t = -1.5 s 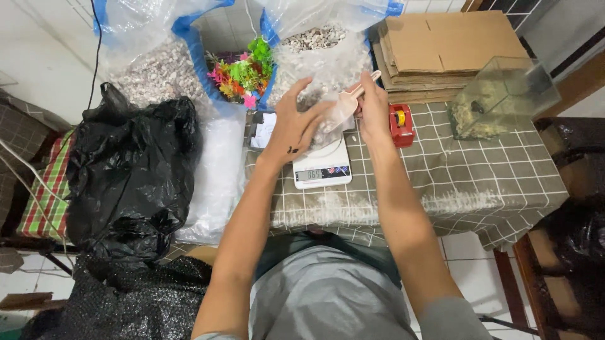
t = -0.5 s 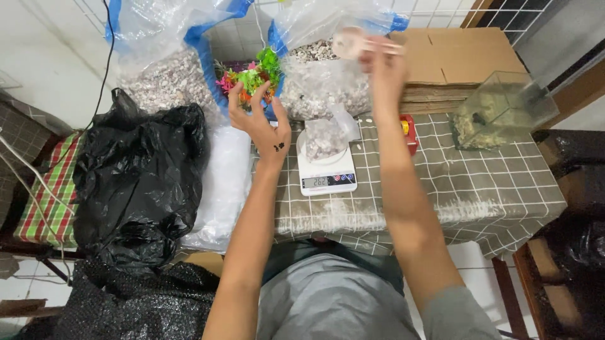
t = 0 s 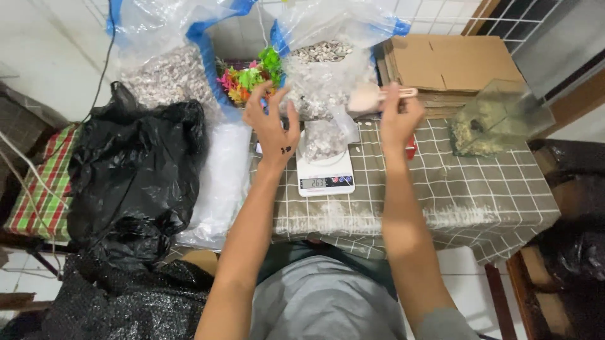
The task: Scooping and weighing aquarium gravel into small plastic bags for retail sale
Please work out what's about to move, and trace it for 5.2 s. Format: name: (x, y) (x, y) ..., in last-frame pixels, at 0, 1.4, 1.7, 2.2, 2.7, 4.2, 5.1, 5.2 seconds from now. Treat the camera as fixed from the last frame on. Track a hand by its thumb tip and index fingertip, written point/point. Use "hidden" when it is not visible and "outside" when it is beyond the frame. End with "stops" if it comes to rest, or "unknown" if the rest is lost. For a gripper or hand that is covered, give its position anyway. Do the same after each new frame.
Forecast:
pink plastic scoop: (372, 97) (356, 117) (361, 118) (359, 116) (349, 116) (370, 64) (354, 114) (351, 117)
left hand: (289, 101)/(290, 90) (319, 133)/(329, 118) (318, 144)/(321, 124) (329, 153)/(324, 118) (330, 150)/(326, 121) (286, 105)/(292, 90) (320, 153)/(318, 127) (323, 155)/(320, 126)
right hand: (393, 84)/(381, 91) (374, 89)/(362, 107) (380, 89)/(366, 108) (371, 91)/(359, 109) (369, 91)/(357, 111) (380, 73)/(378, 64) (374, 87)/(357, 104) (367, 90)/(352, 108)

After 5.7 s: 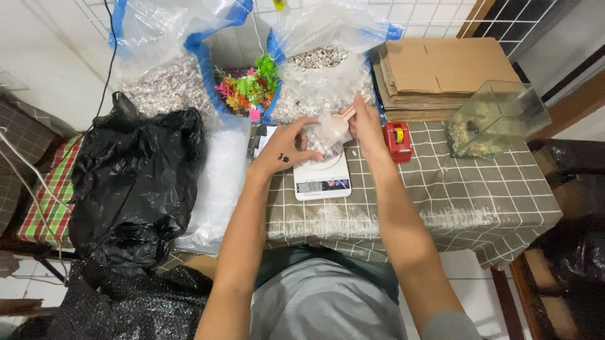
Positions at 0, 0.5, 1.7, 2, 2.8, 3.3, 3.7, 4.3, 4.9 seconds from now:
pink plastic scoop: (342, 121) (349, 119) (336, 49) (366, 84) (350, 115) (343, 121) (339, 123) (364, 114) (341, 50)
left hand: (323, 159)/(319, 124) (321, 130)/(337, 122) (284, 110)/(289, 97) (290, 116)/(296, 111) (332, 161)/(327, 116) (330, 165)/(326, 114) (336, 164)/(327, 108) (327, 134)/(327, 133) (296, 113)/(297, 98)
right hand: (357, 95)/(340, 113) (371, 89)/(358, 103) (340, 58)/(339, 44) (398, 81)/(382, 83) (376, 84)/(358, 104) (360, 91)/(345, 111) (361, 94)/(343, 113) (392, 86)/(372, 103) (349, 56)/(347, 47)

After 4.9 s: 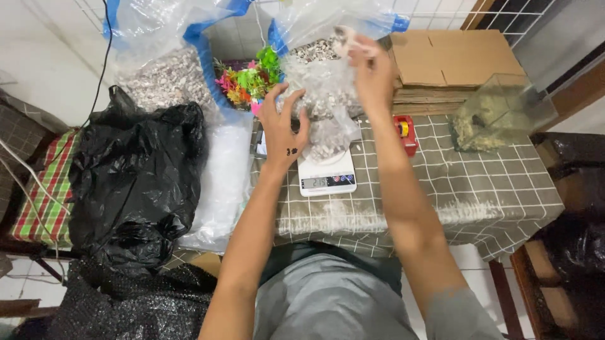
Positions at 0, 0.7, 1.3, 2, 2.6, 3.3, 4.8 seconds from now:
pink plastic scoop: (349, 42) (374, 109) (357, 115) (350, 115) (369, 84) (373, 101) (345, 122)
left hand: (303, 107)/(304, 92) (312, 127)/(322, 121) (334, 158)/(325, 129) (330, 146)/(334, 108) (296, 115)/(305, 111) (303, 116)/(308, 109) (333, 158)/(324, 124)
right hand: (357, 49)/(355, 39) (410, 87)/(392, 98) (387, 83)/(366, 102) (375, 85)/(358, 102) (415, 74)/(392, 82) (416, 77)/(392, 90) (364, 86)/(348, 107)

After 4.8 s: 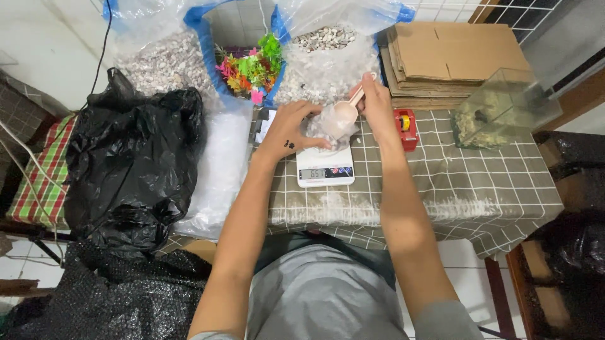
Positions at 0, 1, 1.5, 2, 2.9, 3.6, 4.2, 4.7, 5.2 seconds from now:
pink plastic scoop: (345, 111) (372, 62) (367, 80) (363, 101) (360, 107) (356, 106) (374, 94) (355, 19) (368, 100)
left hand: (331, 147)/(323, 112) (303, 99)/(306, 94) (305, 109)/(302, 105) (293, 114)/(295, 111) (322, 133)/(323, 120) (323, 126)/(344, 113) (301, 105)/(313, 98) (296, 99)/(301, 86) (341, 151)/(333, 92)
right hand: (366, 74)/(349, 96) (408, 56)/(391, 65) (396, 64)/(380, 75) (391, 72)/(375, 90) (387, 75)/(371, 92) (384, 75)/(365, 91) (417, 75)/(394, 86) (357, 31)/(356, 16) (410, 71)/(387, 84)

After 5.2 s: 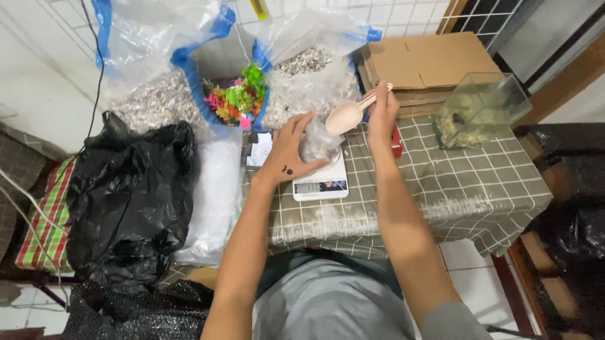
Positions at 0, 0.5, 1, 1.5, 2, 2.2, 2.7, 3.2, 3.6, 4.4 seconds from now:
pink plastic scoop: (351, 113) (339, 124) (336, 126) (343, 118) (353, 76) (322, 47) (360, 110) (358, 111) (347, 119) (336, 127)
left hand: (330, 164)/(315, 110) (328, 162)/(321, 112) (328, 158)/(325, 116) (327, 148)/(320, 138) (282, 111)/(287, 116) (298, 122)/(301, 118) (295, 124)/(303, 119) (304, 148)/(312, 125) (308, 160)/(314, 129) (323, 165)/(309, 137)
right hand: (386, 83)/(366, 96) (359, 87)/(345, 106) (350, 89)/(338, 110) (369, 87)/(357, 103) (392, 70)/(376, 77) (327, 59)/(327, 46) (404, 88)/(385, 98) (405, 89)/(384, 100) (379, 89)/(362, 104) (360, 92)/(344, 110)

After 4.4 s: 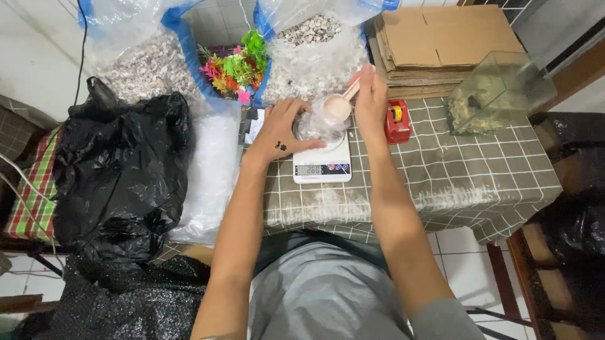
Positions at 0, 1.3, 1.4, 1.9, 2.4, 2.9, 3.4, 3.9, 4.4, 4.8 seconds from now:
pink plastic scoop: (340, 105) (372, 83) (373, 80) (348, 23) (375, 78) (367, 89) (353, 98) (346, 101) (358, 96) (368, 89)
left hand: (324, 146)/(310, 115) (278, 84)/(264, 61) (268, 84)/(255, 67) (261, 85)/(260, 81) (277, 92)/(278, 94) (309, 107)/(308, 103) (311, 129)/(319, 110) (331, 141)/(319, 107) (314, 107)/(307, 89) (257, 89)/(263, 77)
right hand: (369, 66)/(350, 87) (426, 65)/(399, 73) (425, 63)/(400, 69) (350, 36)/(351, 25) (429, 66)/(408, 74) (419, 61)/(396, 73) (388, 62)/(367, 80) (372, 66)/(354, 84) (394, 64)/(373, 78) (417, 65)/(396, 78)

